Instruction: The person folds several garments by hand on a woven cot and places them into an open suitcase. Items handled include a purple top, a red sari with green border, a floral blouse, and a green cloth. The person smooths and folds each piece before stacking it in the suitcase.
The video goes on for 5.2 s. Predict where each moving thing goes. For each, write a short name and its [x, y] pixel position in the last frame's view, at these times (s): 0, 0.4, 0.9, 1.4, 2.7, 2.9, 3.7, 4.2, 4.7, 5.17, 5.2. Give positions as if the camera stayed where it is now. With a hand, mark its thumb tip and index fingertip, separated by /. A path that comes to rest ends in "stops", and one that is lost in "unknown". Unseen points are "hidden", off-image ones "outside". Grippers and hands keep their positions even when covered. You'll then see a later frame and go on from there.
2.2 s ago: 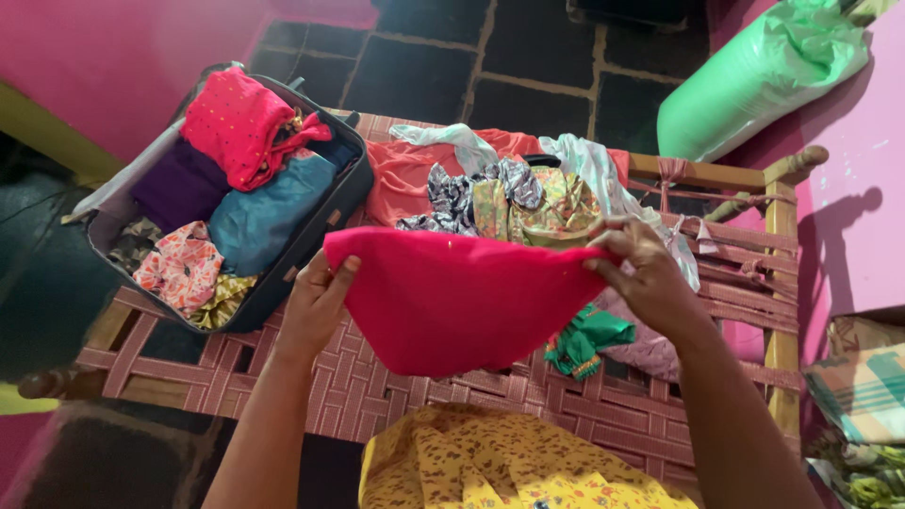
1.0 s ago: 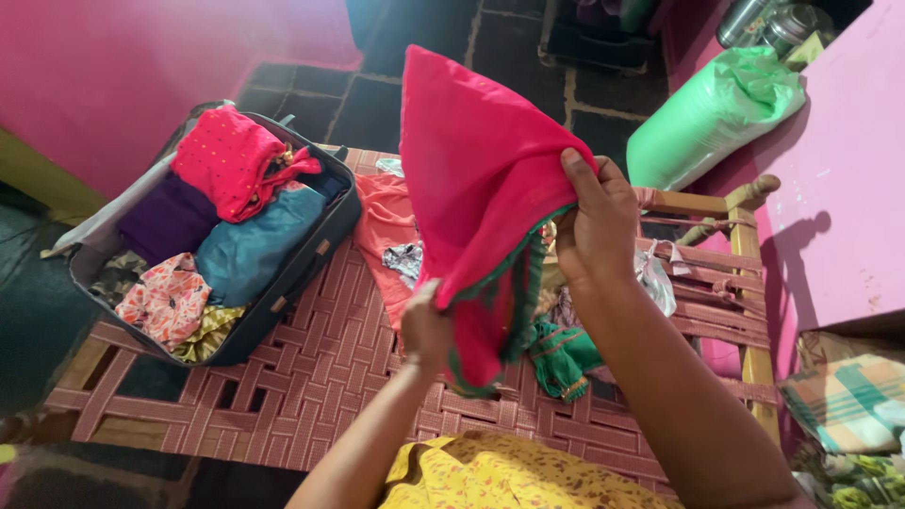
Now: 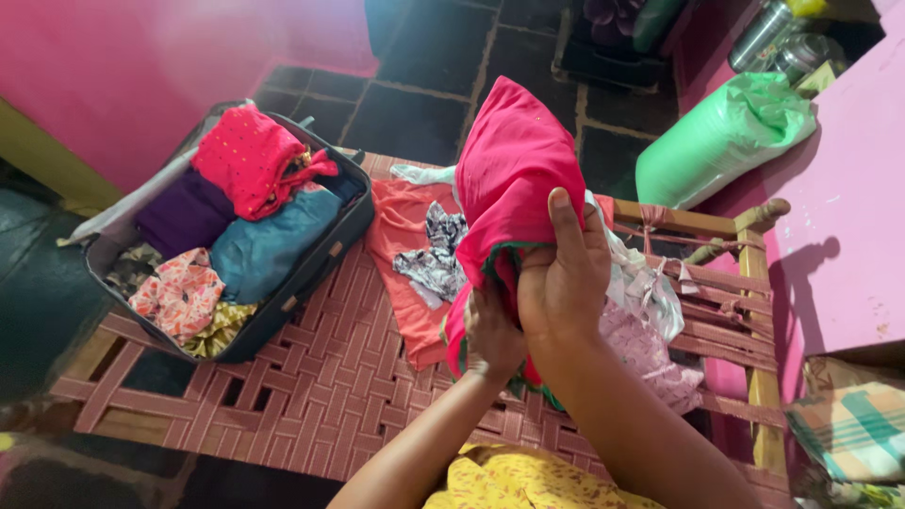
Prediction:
red cloth with green border: [512, 198] [510, 221] [400, 351] [395, 317] [160, 393] [146, 437] [245, 331] [107, 152] [238, 250] [221, 244] [225, 246]
left hand: [537, 317]/[484, 279] [443, 275]/[421, 242] [410, 285]/[409, 274] [336, 331]/[329, 300] outside [11, 420]/[16, 397] [134, 345]/[134, 340] [119, 264]/[119, 255] [229, 335]/[236, 331] [218, 309]/[170, 265] [221, 305]/[174, 261]
right hand: [567, 198]/[570, 190] [660, 149]/[655, 143] [516, 323]/[501, 333] [493, 276]/[438, 292] [304, 338]/[277, 327] [276, 366]/[269, 361] [314, 263]/[293, 246] [206, 125]/[212, 129] [304, 221]/[319, 222] [231, 236]/[227, 198] [235, 234]/[232, 198]

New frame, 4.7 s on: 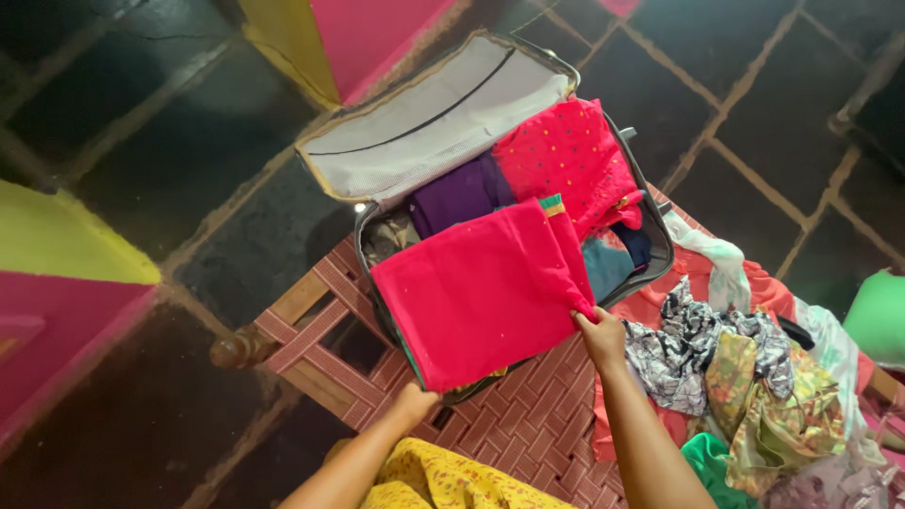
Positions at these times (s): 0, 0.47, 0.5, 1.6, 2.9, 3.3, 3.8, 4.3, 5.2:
olive floral blouse: [771, 413] [771, 413] [771, 413] [771, 413] [771, 413] [771, 413] [771, 413] [771, 413] [770, 460]
left hand: [442, 392]/[441, 379] [457, 378]/[432, 308] [459, 372]/[435, 301] [475, 390]/[471, 330] outside/[545, 485] outside outside outside outside
right hand: [575, 313]/[584, 317] [503, 302]/[519, 257] [505, 298]/[520, 253] [517, 337]/[529, 318] outside outside outside outside outside

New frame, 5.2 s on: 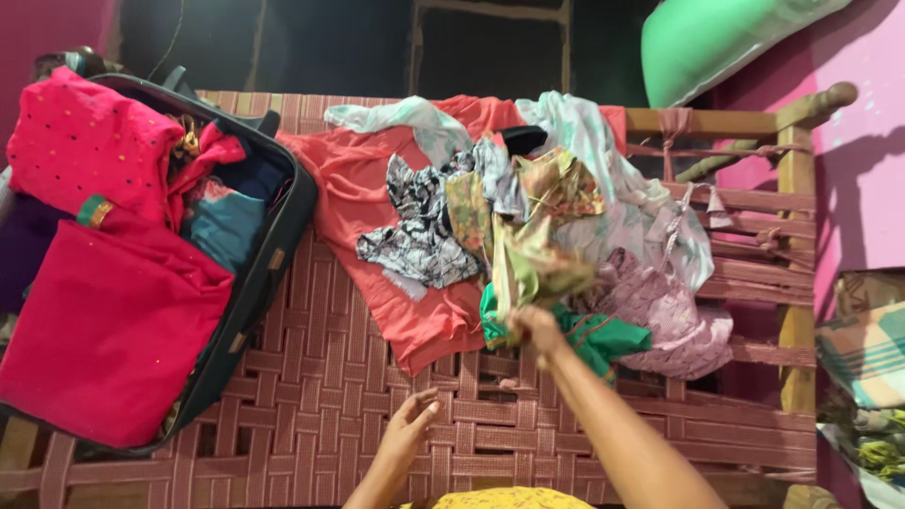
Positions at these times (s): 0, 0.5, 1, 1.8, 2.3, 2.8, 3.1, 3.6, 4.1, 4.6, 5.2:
olive floral blouse: [534, 240] [620, 424] [546, 399] [572, 404] [565, 416] [562, 418] [549, 392] [543, 393] [517, 400] [525, 411] [516, 425]
left hand: [434, 403]/[433, 390] [513, 455]/[531, 443] [498, 401]/[501, 339] outside outside outside/[528, 485] [365, 402]/[363, 393] [472, 467]/[476, 441] [336, 441]/[330, 406] [332, 491]/[297, 424] [289, 448]/[297, 418]
right hand: [509, 317]/[509, 323] [511, 471]/[505, 452] outside/[569, 437] [811, 442]/[801, 425] [744, 464]/[799, 406] [638, 507]/[630, 473] [709, 464]/[702, 453] [633, 456]/[634, 457] [699, 453]/[699, 437] [770, 434]/[772, 414] [737, 437]/[731, 424]

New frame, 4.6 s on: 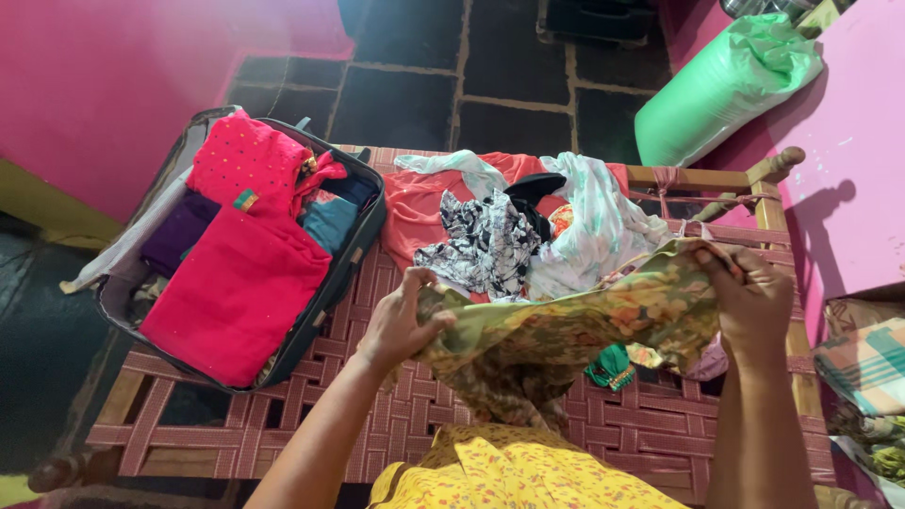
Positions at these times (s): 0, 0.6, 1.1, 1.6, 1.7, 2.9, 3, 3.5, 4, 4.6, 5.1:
olive floral blouse: [559, 328] [552, 341] [536, 278] [534, 241] [517, 269] [516, 282] [496, 275] [482, 274] [488, 282] [483, 276] [483, 285]
left hand: [449, 316]/[429, 276] [421, 295]/[431, 270] [428, 160]/[431, 151] [445, 383]/[453, 382] [433, 399]/[441, 397] [497, 355]/[524, 338] [497, 352]/[522, 337] [485, 346]/[502, 327] [473, 361]/[500, 343] [507, 351]/[511, 334] [497, 357]/[493, 348]
right hand: [702, 259]/[702, 250] [692, 285]/[689, 282] [674, 180]/[678, 165] [619, 372]/[621, 361] [616, 389]/[618, 376] [564, 314]/[542, 294] [549, 324]/[517, 302] [527, 338]/[533, 307] [545, 337]/[540, 314] [519, 354]/[515, 330] [547, 336]/[542, 322]

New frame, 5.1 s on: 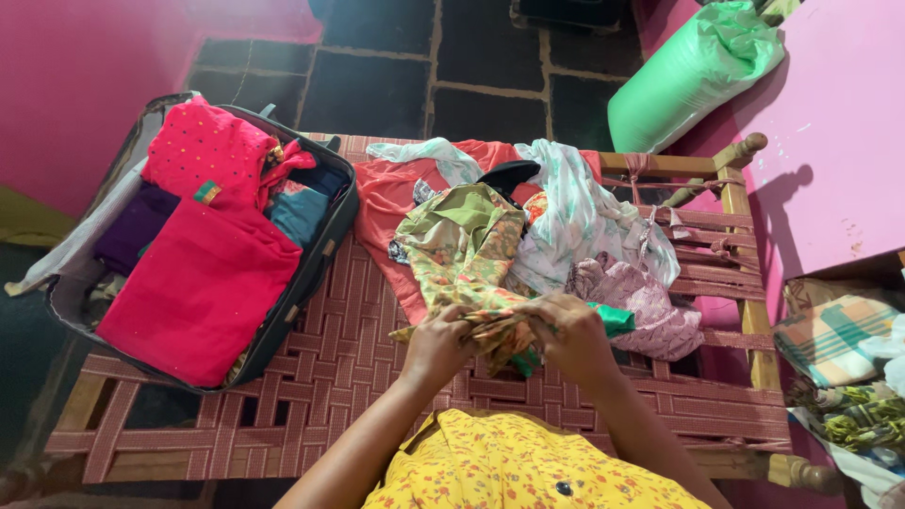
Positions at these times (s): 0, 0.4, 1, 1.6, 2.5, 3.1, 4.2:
olive floral blouse: [464, 269] [471, 278] [474, 297] [465, 290] [470, 299] [472, 295] [500, 240]
left hand: [478, 340]/[474, 332] [486, 334]/[474, 314] [463, 353]/[452, 338] [445, 337]/[438, 319] [460, 303]/[461, 292] [432, 301]/[422, 299] [375, 198]/[379, 184]
right hand: [528, 318]/[523, 304] [544, 281]/[535, 265] [577, 264]/[574, 249] [569, 264]/[565, 250] [562, 263]/[554, 248] [603, 253]/[597, 240] [605, 148]/[594, 148]

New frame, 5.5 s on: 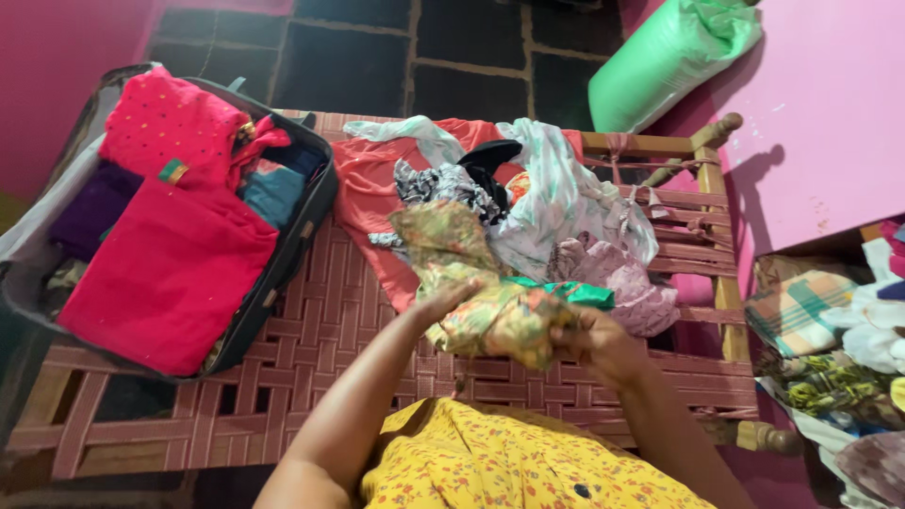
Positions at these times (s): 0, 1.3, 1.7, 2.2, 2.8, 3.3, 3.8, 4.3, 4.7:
olive floral blouse: [481, 297] [528, 327] [576, 336] [510, 303] [495, 367] [380, 428] [331, 389] [249, 338] [124, 255]
left hand: [479, 281]/[484, 272] [442, 239]/[472, 266] [559, 330]/[533, 292] [501, 302]/[487, 288] [466, 368]/[433, 349] [328, 442]/[351, 414] [289, 403]/[297, 382] [230, 349]/[218, 335] [114, 275]/[77, 278]
right hand: [556, 329]/[539, 318] [565, 305]/[556, 300] [569, 282]/[571, 289] [591, 279]/[562, 273] [507, 319]/[448, 340] [375, 383]/[326, 412] [382, 379]/[365, 389] [287, 329]/[279, 324] [165, 249]/[167, 218]

